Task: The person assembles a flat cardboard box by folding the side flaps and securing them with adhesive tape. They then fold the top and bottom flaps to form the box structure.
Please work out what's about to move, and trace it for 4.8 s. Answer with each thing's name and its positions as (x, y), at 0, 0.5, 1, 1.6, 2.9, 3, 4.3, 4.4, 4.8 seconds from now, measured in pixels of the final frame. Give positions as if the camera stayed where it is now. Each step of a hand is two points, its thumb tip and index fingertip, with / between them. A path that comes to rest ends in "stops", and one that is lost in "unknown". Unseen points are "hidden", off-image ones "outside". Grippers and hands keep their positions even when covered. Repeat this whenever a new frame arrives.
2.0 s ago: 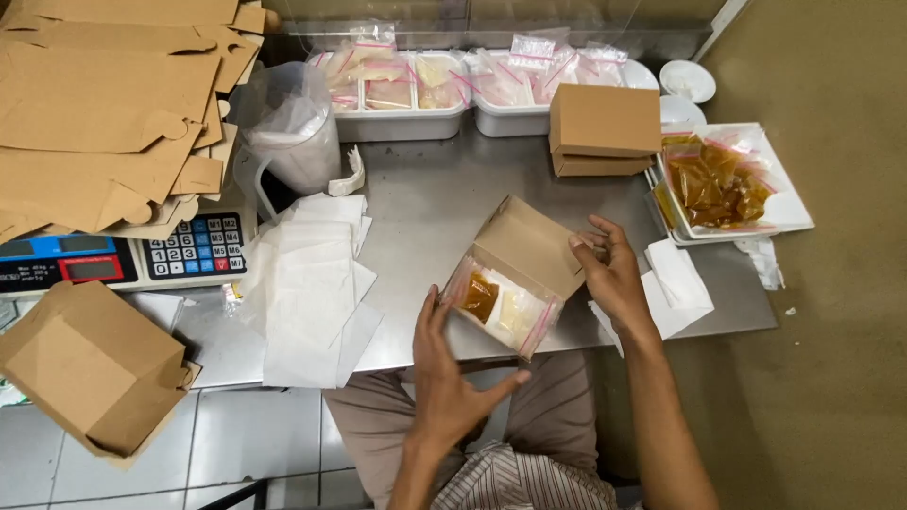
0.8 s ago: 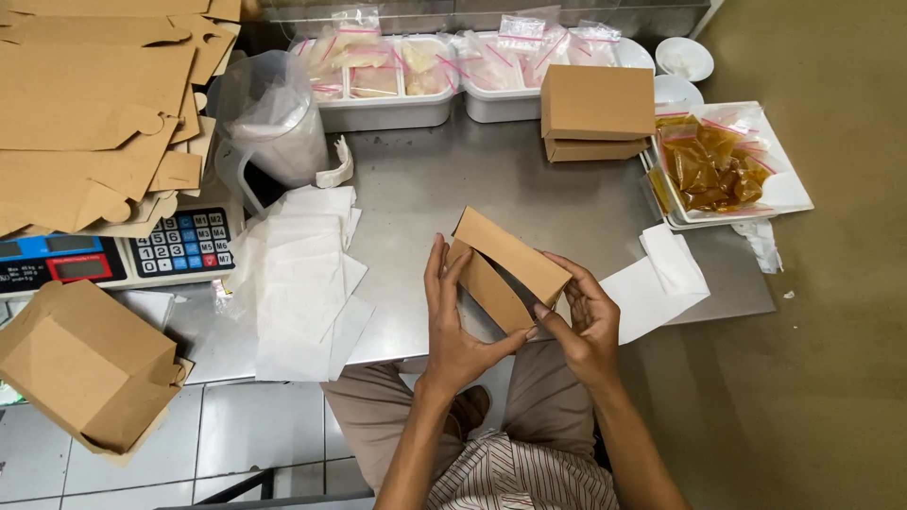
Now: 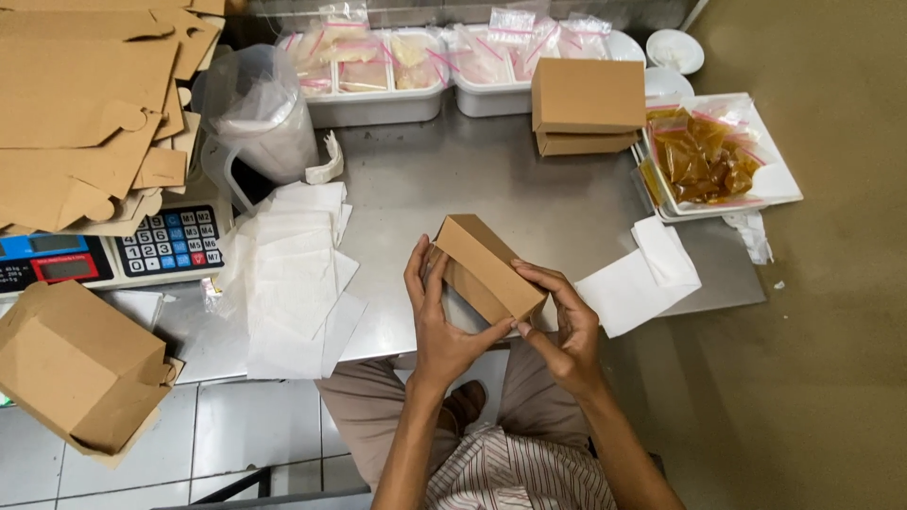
brown cardboard food box: (489, 269) (485, 264) (491, 260) (527, 226) (614, 161) (614, 160) (580, 161) stops
flat die-cut cardboard box blank: (68, 88) (68, 88) (68, 88) (68, 88) (68, 88) (68, 88) (68, 88) (68, 88) (12, 59)
left hand: (518, 322)/(450, 246) (518, 334)/(452, 263) (510, 350)/(462, 242) (493, 266)/(495, 232) (583, 124)/(568, 51) (587, 125)/(575, 58) (51, 248)/(3, 233) (10, 225)/outside (106, 118)/(85, 137)
right hand: (515, 325)/(520, 272) (509, 306)/(504, 274) (503, 317)/(492, 298) (572, 275)/(542, 249) (588, 233)/(597, 192) (588, 232)/(597, 190) (557, 212)/(578, 166) (515, 156)/(529, 109) (450, 253)/(444, 220)

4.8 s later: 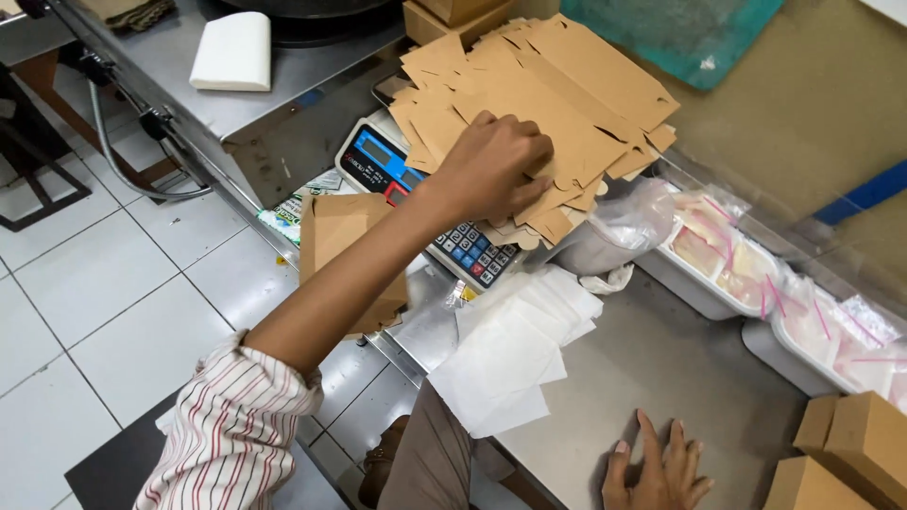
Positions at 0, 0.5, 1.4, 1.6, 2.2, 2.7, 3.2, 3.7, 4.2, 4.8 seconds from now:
flat die-cut cardboard box blank: (546, 113) (600, 73) (554, 431) (549, 449) (536, 436) (534, 420) (534, 422) (541, 425) stops
left hand: (549, 175)/(525, 173) (582, 56)/(585, 65) (610, 319)/(618, 292) (593, 358)/(599, 338) (676, 508)/(672, 434) (666, 507)/(694, 456) (659, 505)/(690, 471) stops
right hand: (625, 445)/(642, 413) (623, 455)/(641, 429) outside outside outside outside/(675, 486) (699, 475)/(703, 482) (685, 493)/(697, 484) outside/(684, 487) outside/(681, 499)

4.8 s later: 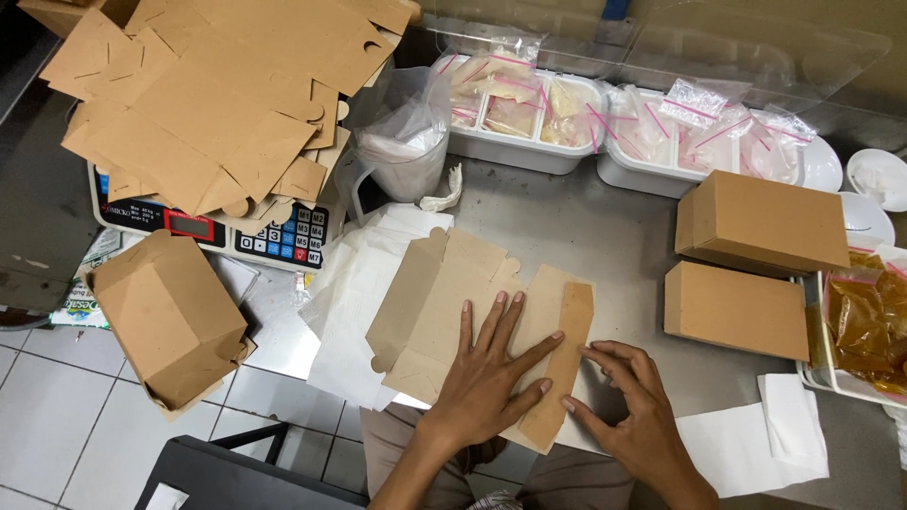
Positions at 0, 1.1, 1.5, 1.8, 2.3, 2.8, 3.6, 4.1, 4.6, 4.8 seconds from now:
right hand: (568, 406)/(581, 350) (589, 337)/(602, 310) (589, 318)/(603, 298) (584, 324)/(600, 299) (576, 351)/(591, 307) (565, 392)/(577, 338) (574, 356)/(607, 305) (589, 312)/(617, 277) (583, 345)/(610, 297) (572, 374)/(606, 314)

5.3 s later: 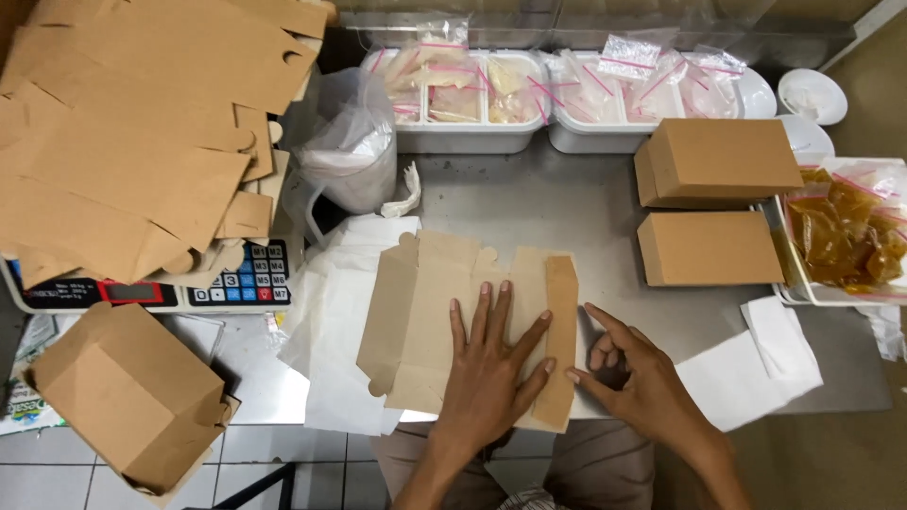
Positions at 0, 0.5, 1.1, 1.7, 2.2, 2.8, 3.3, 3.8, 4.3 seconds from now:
left hand: (553, 362)/(549, 312) (557, 365)/(555, 315) (574, 376)/(565, 316) (569, 373)/(553, 322) (567, 369)/(552, 319) (563, 359)/(556, 309) (564, 361)/(557, 311) (572, 364)/(533, 294) (565, 386)/(547, 329)
right hand: (575, 380)/(588, 303) (572, 378)/(581, 311) (571, 359)/(590, 271) (581, 290)/(598, 256) (575, 308)/(588, 266) (570, 359)/(582, 281) (571, 342)/(586, 263) (544, 328)/(579, 266) (604, 313)/(617, 245)

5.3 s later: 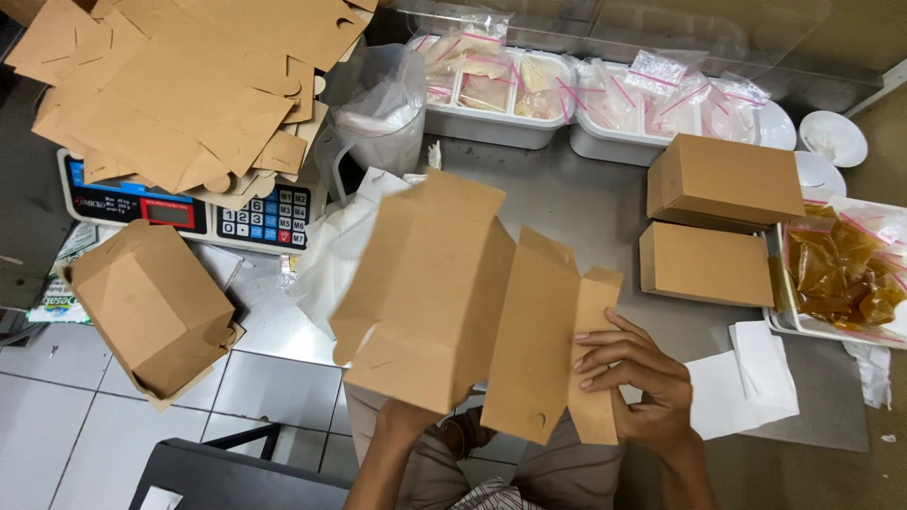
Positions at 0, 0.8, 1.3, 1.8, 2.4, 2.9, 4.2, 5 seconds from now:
left hand: (468, 355)/(457, 356) (444, 306)/(426, 258) (540, 351)/(529, 293) (549, 364)/(532, 290) (530, 348)/(545, 313) stops
right hand: (591, 367)/(587, 392) (591, 369)/(569, 390) (563, 353)/(542, 320) (555, 346)/(601, 273) (536, 366)/(579, 277) (547, 359)/(576, 274) (557, 315)/(580, 266) (544, 375)/(580, 307)

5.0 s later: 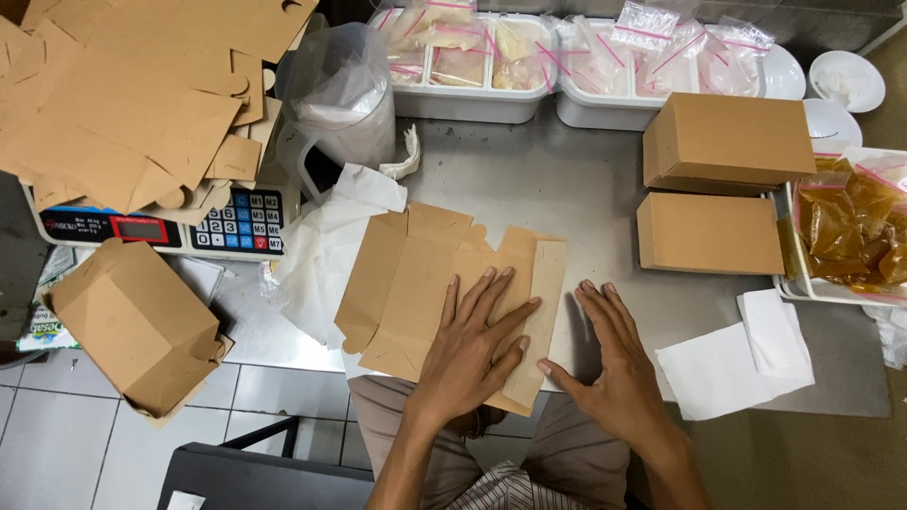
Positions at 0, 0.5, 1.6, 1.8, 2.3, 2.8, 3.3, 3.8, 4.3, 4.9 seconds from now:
left hand: (526, 339)/(540, 300) (524, 336)/(540, 295) (529, 335)/(539, 301) (529, 338)/(540, 302) (527, 339)/(542, 305) (527, 343)/(540, 304) (529, 338)/(541, 304) (530, 334)/(538, 304) (526, 339)/(526, 293) (512, 342)/(513, 312)
right hand: (544, 365)/(577, 291) (548, 328)/(573, 266) (559, 281)/(564, 239) (556, 302)/(565, 249) (547, 338)/(565, 276) (541, 359)/(565, 289) (556, 322)/(571, 266) (560, 281)/(566, 236) (563, 290)/(547, 245) (566, 341)/(551, 319)

